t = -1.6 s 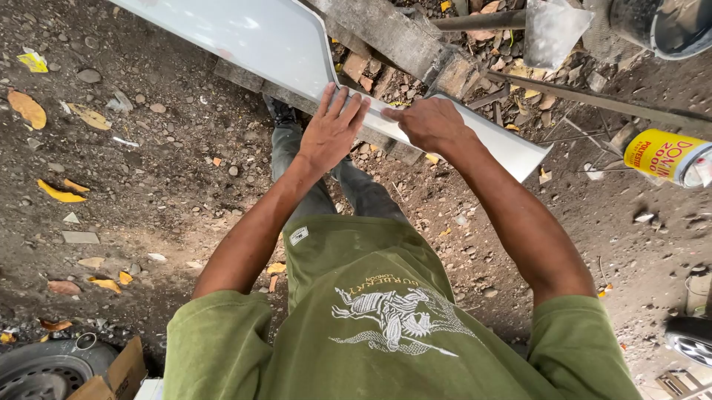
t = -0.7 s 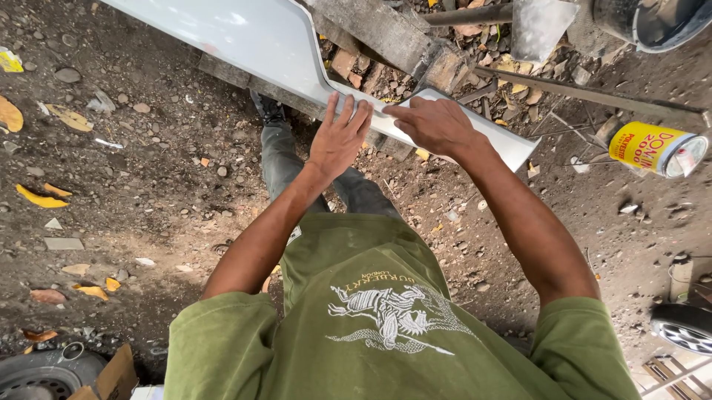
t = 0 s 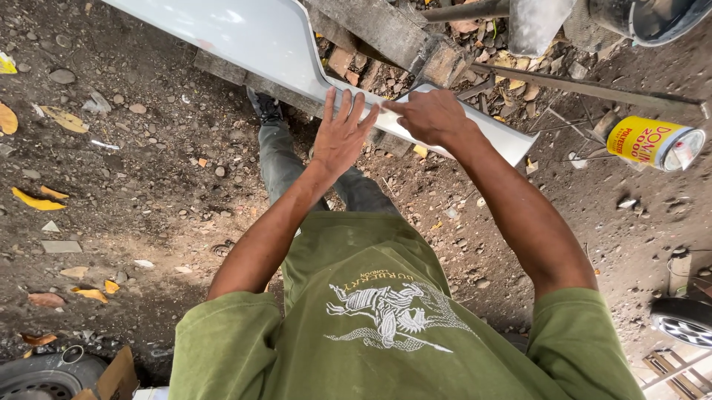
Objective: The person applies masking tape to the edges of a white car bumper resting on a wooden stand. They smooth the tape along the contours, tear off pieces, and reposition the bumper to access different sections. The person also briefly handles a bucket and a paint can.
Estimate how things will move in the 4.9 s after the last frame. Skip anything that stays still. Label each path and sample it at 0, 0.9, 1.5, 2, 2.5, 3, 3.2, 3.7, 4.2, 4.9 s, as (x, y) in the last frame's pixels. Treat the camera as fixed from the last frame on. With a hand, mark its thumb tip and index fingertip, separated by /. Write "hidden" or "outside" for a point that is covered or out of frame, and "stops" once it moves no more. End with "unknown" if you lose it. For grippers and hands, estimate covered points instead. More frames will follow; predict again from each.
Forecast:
white car bumper panel: (352, 107) (362, 112) (359, 112) (357, 112) (356, 114) (359, 116) (357, 116) (356, 115) (357, 120) (356, 121)
left hand: (356, 128)/(375, 102) (358, 127)/(379, 107) (356, 124)/(374, 106) (354, 130)/(378, 104) (356, 128)/(379, 105) (382, 134)/(386, 102) (381, 125)/(374, 102) (383, 109)/(368, 110) (364, 94)/(371, 101) (347, 107)/(348, 101)
right hand: (395, 121)/(384, 106) (398, 109)/(428, 113) (396, 96)/(419, 100) (393, 99)/(419, 99) (398, 91)/(413, 95) (391, 96)/(414, 98) (398, 96)/(415, 102) (395, 103)/(416, 104) (399, 101)/(417, 109) (409, 102)/(416, 113)

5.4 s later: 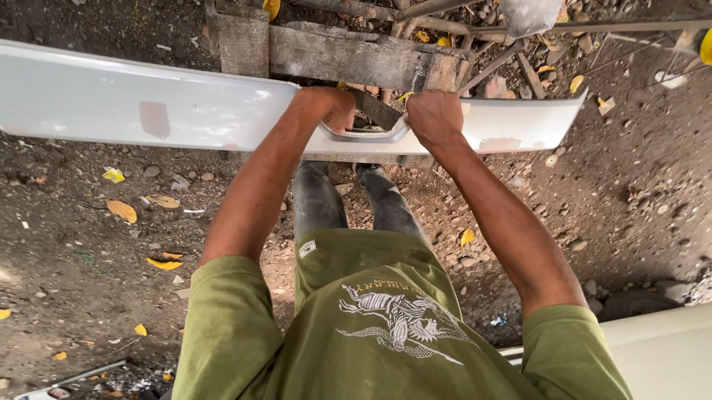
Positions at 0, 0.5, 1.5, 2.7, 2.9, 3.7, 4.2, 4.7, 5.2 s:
white car bumper panel: (363, 146) (371, 147) (392, 148) (378, 146) (375, 145) (374, 150) (377, 159) (374, 162) (367, 161)
left hand: (332, 122)/(347, 123) (334, 134)/(345, 138) (396, 137)/(402, 129) (337, 127)/(349, 109) (338, 130)/(355, 108) (394, 137)/(391, 119) (405, 125)/(410, 105) (401, 126)/(404, 112) (410, 125)/(408, 115)
right hand: (418, 112)/(428, 122) (428, 114)/(432, 126) (420, 112)/(433, 124) (416, 119)/(440, 124) (416, 119)/(439, 123) (422, 119)/(441, 119) (418, 122)/(429, 95) (425, 114)/(445, 98) (423, 117)/(440, 92)

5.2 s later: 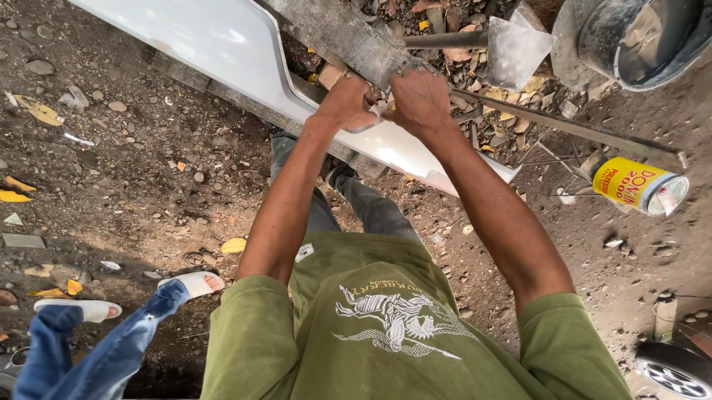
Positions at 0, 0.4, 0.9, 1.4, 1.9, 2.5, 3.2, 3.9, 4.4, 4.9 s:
white car bumper panel: (332, 129) (317, 125) (317, 125) (317, 125) (317, 125) (317, 125) (317, 125) (317, 125) (292, 124) (318, 134)
roll of masking tape: (396, 96) (398, 94) (401, 93) (403, 90) (402, 92) (448, 97) (444, 108) (403, 68) (344, 25) (368, 32)
left hand: (369, 122)/(369, 113) (373, 114)/(378, 103) (373, 115)/(377, 103) (377, 114)/(376, 103) (373, 116)/(376, 102) (384, 113)/(384, 99) (381, 102)/(383, 97) (380, 105)/(381, 96) (391, 113)/(381, 80) (386, 127)/(373, 106)
right hand: (384, 118)/(406, 99) (383, 105)/(409, 104) (393, 107)/(420, 100) (392, 105)/(417, 94) (390, 109)/(418, 99) (402, 103)/(398, 101) (383, 100)/(396, 105) (404, 74)/(402, 60) (324, 70)/(327, 55) (382, 160)/(408, 126)

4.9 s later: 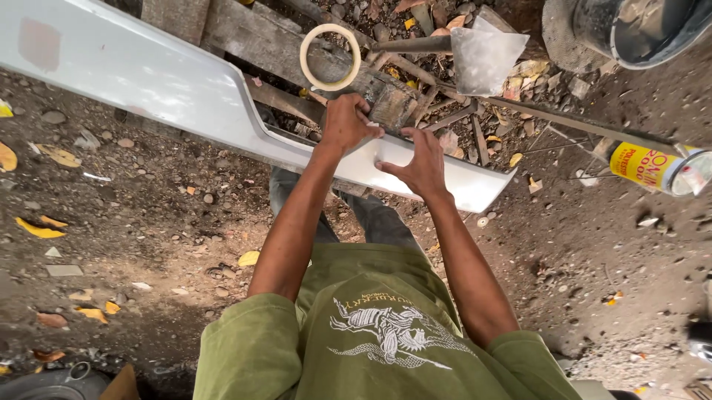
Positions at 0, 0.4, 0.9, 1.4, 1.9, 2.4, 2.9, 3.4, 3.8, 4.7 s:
left hand: (380, 135)/(366, 115) (377, 135)/(367, 103) (383, 142)/(376, 108) (374, 145)/(376, 137) (375, 145)/(380, 137) (367, 135)/(374, 141) (383, 128)/(380, 129) (364, 137)/(368, 133) (346, 134)/(356, 130) (335, 134)/(347, 134)
right hand: (378, 168)/(403, 132) (375, 172)/(399, 146) (374, 165)/(404, 158) (375, 169)/(402, 167) (372, 173)/(402, 168) (371, 171)/(401, 167) (371, 169)/(400, 162) stops

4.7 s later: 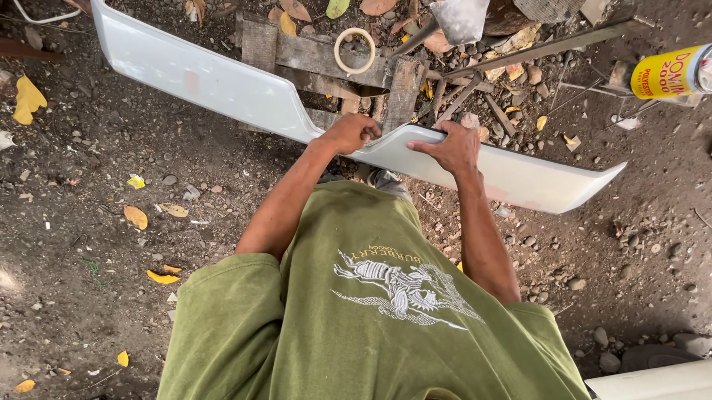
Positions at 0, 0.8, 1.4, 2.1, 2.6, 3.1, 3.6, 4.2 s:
white car bumper panel: (339, 148) (342, 148) (345, 150) (341, 149) (346, 148) (341, 150) (335, 152) (312, 124)
left hand: (367, 137)/(377, 134) (362, 144)/(375, 133) (349, 131)/(366, 122) (349, 141)/(348, 148) (319, 117)/(338, 109) (324, 141)/(329, 137) (335, 135)/(334, 136) (375, 114)/(375, 110)
right hand: (408, 149)/(433, 140) (408, 146)/(432, 140) (409, 147)/(433, 141) (408, 147)/(431, 141) (409, 146)/(430, 140) (408, 145)/(430, 139) (406, 144)/(428, 136) (385, 135)/(406, 129)

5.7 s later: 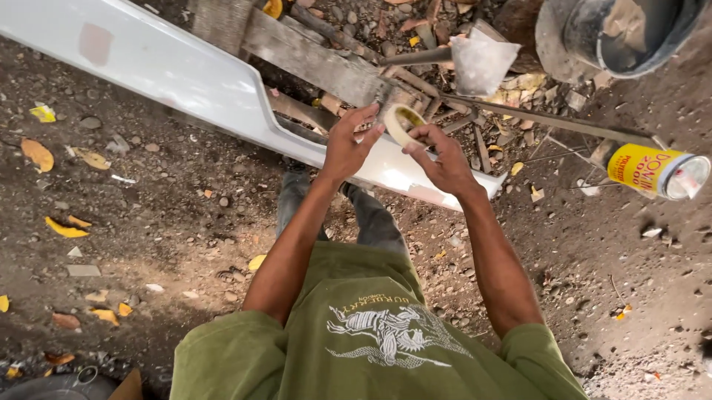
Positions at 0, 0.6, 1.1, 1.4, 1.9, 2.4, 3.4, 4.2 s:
roll of masking tape: (406, 126) (409, 121) (439, 134) (399, 104) (398, 104) (397, 107) (396, 109) (402, 113)
left hand: (382, 127)/(379, 105) (378, 121)/(376, 120) (346, 119)/(344, 121) (355, 123)/(356, 118) (354, 121)/(354, 118) (356, 120)/(355, 119) (355, 121)/(352, 125) (358, 124)/(347, 123)
right hand: (407, 152)/(409, 145) (394, 124)/(396, 129) (447, 117)/(438, 102) (370, 123)/(380, 88) (369, 122)/(380, 90) (370, 124)/(383, 92) (371, 125)/(382, 95) (372, 128)/(388, 98)

